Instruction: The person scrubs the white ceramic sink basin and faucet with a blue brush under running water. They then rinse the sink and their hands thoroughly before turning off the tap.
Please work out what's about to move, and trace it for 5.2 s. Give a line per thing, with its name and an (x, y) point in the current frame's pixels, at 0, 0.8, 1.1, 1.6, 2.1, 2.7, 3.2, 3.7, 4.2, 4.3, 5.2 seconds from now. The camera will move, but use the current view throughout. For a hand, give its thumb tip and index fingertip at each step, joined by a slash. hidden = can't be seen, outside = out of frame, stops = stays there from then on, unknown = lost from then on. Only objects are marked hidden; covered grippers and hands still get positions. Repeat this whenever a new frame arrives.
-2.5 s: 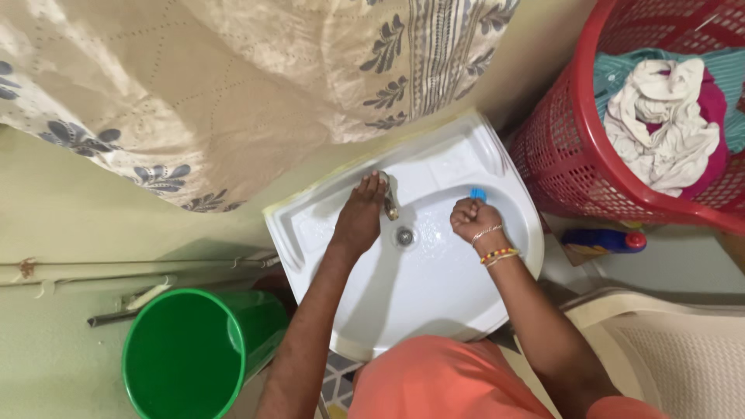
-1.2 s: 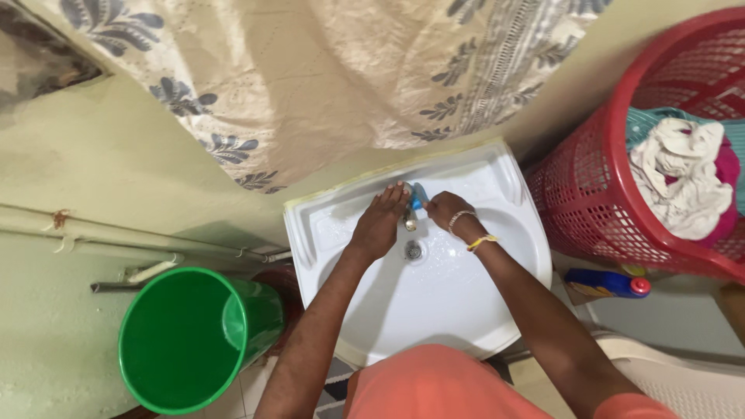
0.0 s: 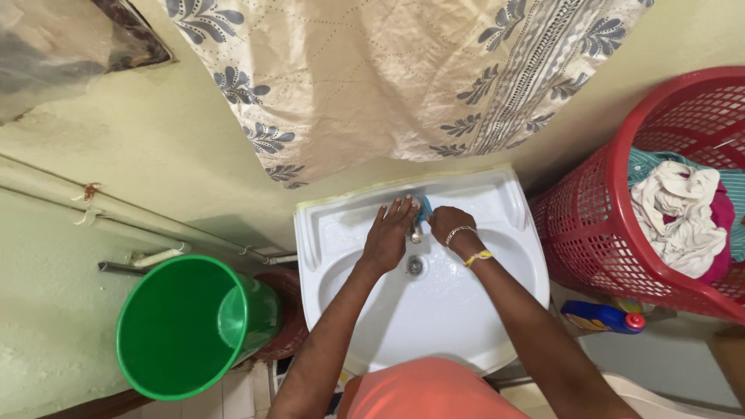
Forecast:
blue scrub brush with grey handle: (425, 209) (459, 198) (433, 207) (433, 215) (429, 228) (430, 233) (426, 228) (425, 223) (422, 254) (415, 251) (404, 231)
left hand: (393, 232)/(414, 205) (398, 237)/(415, 208) (394, 234)/(410, 206) (391, 237)/(415, 208) (396, 238)/(414, 210) (394, 237)/(413, 208) (391, 239)/(411, 210) (394, 237)/(412, 208) (428, 263)/(433, 276) (424, 265)/(428, 275) (402, 239)/(401, 252)
right hand: (428, 220)/(437, 229) (483, 207)/(474, 195) (456, 213)/(451, 208) (449, 229)/(449, 230) (441, 235)/(439, 243) (443, 239)/(443, 252) (436, 234)/(437, 243) (432, 230)/(441, 245) (439, 279)/(441, 251) (430, 286)/(426, 254) (436, 225)/(412, 212)

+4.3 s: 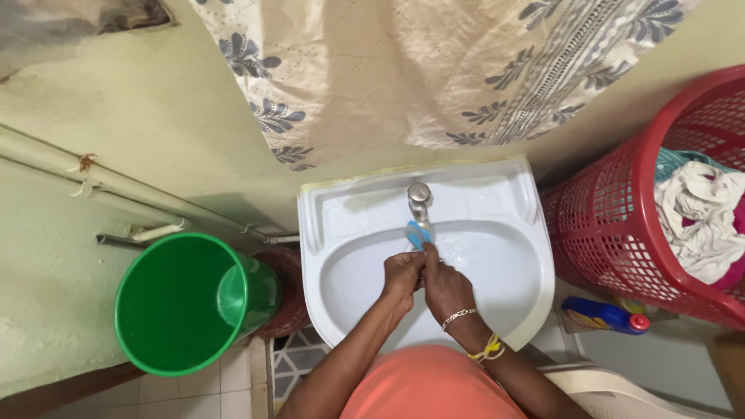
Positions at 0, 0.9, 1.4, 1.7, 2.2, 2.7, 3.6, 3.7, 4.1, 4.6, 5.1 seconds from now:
blue scrub brush with grey handle: (418, 237) (407, 216) (407, 212) (402, 209) (413, 222) (404, 210) (400, 194) (394, 197) (340, 222) (369, 219) (379, 197)
left hand: (426, 252)/(430, 262) (404, 224)/(402, 237) (407, 222)/(403, 237) (405, 216)/(401, 230) (410, 230)/(405, 245) (405, 220)/(403, 235) (391, 215)/(392, 214) (384, 214)/(382, 211) (342, 244)/(341, 244) (366, 236)/(368, 236) (381, 218)/(381, 222)
right hand: (432, 274)/(430, 241) (441, 212)/(417, 196) (443, 210)/(416, 193) (442, 208)/(416, 194) (443, 209)/(416, 193) (441, 212)/(416, 197) (447, 213)/(419, 195) stops

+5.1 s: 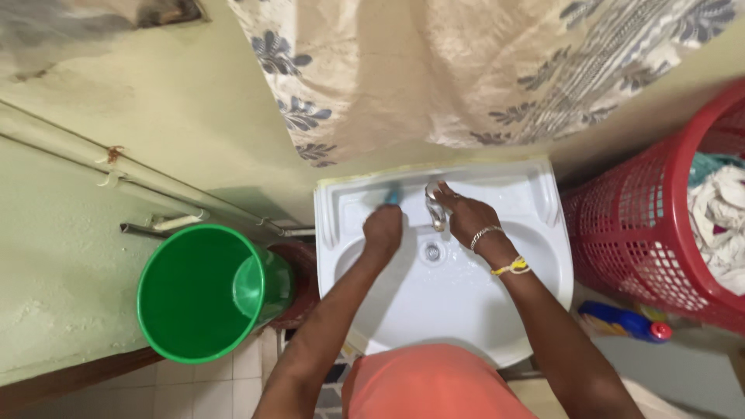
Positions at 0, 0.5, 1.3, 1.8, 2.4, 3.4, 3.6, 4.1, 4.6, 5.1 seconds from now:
blue scrub brush with grey handle: (392, 199) (422, 217) (421, 213) (368, 226) (421, 223) (349, 223) (387, 204) (353, 202) (352, 207) (359, 218)
left hand: (394, 220)/(394, 224) (420, 226)/(418, 242) (417, 230)/(417, 235) (364, 243)/(364, 243) (420, 229)/(418, 245) (347, 239)/(348, 240) (384, 211)/(382, 218) (351, 211)/(351, 209) (351, 224)/(353, 225) (365, 239)/(369, 242)

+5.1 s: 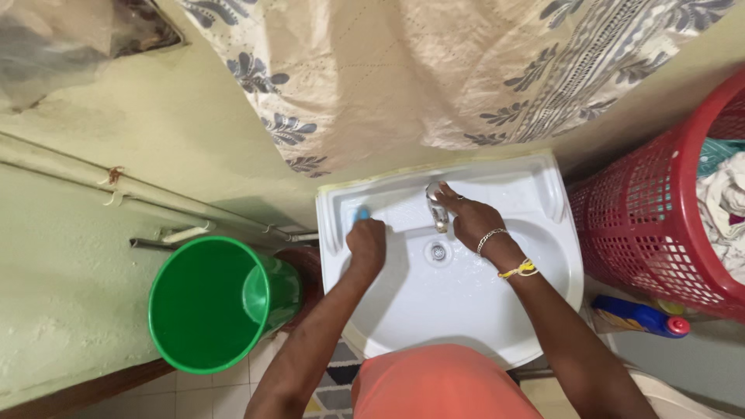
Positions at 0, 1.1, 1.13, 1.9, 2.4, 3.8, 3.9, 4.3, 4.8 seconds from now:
blue scrub brush with grey handle: (362, 215) (430, 225) (429, 222) (425, 239) (454, 244) (450, 205) (449, 217) (470, 192) (522, 178)
left hand: (370, 236)/(373, 239) (424, 230)/(422, 245) (423, 227)/(420, 243) (422, 244)/(426, 260) (441, 258)/(443, 283) (415, 215)/(440, 191) stops
right hand: (467, 218)/(437, 196) (463, 221)/(435, 198) (463, 221)/(434, 198) (469, 232)/(462, 213) (457, 253)/(445, 257) (463, 220)/(463, 225) (461, 228)/(465, 233) (481, 201)/(480, 191) (534, 195)/(535, 191)

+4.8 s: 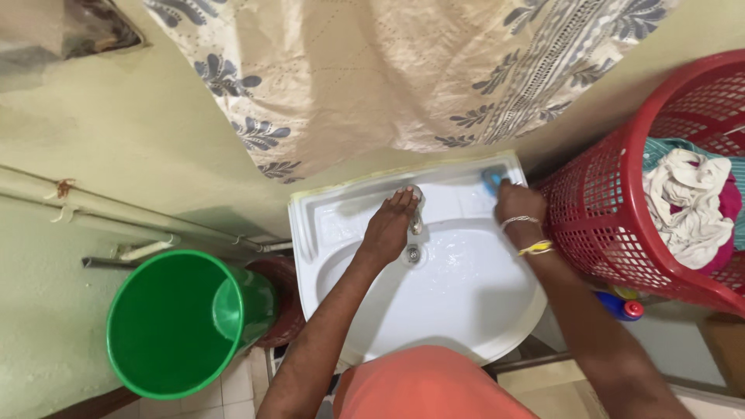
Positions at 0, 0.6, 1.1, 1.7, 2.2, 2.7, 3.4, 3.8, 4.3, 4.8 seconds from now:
blue scrub brush with grey handle: (494, 182) (450, 203) (447, 240) (442, 232) (481, 230) (426, 234) (413, 241) (412, 241) (411, 241) (427, 238)
left hand: (393, 222)/(414, 197) (417, 204)/(416, 195) (410, 206)/(410, 189) (390, 213)/(415, 196) (394, 213)/(421, 195) (393, 214)/(418, 195) (395, 219)/(424, 197) (391, 217)/(419, 195) (398, 217)/(419, 196) (413, 214)/(416, 197)
right hand: (506, 197)/(506, 193) (463, 215)/(461, 216) (457, 248)/(452, 259) (435, 235)/(434, 235) (467, 233)/(472, 238) (428, 238)/(425, 238) (418, 246)/(413, 242) (361, 277)/(361, 274) (420, 249)/(409, 248) (419, 248)/(414, 244)

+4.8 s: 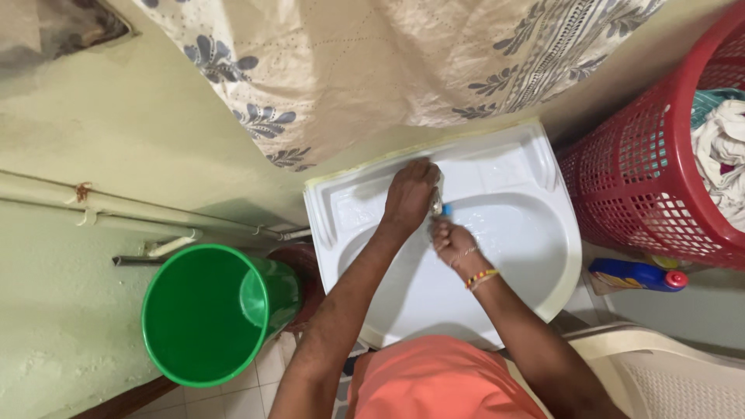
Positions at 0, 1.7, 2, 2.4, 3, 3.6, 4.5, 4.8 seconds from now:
blue scrub brush with grey handle: (445, 212) (461, 204) (420, 214) (463, 198) (499, 197) (440, 208) (445, 207) (412, 224)
left hand: (431, 188)/(433, 170) (416, 187)/(439, 166) (415, 186)/(438, 167) (413, 185)/(438, 165) (412, 187)/(438, 167) stops
right hand: (436, 223)/(431, 219) (448, 214)/(441, 212) (435, 222)/(432, 221) (468, 207)/(465, 203) (494, 209)/(484, 205) (428, 221)/(426, 220) (447, 218)/(440, 215) (428, 229)/(421, 229)

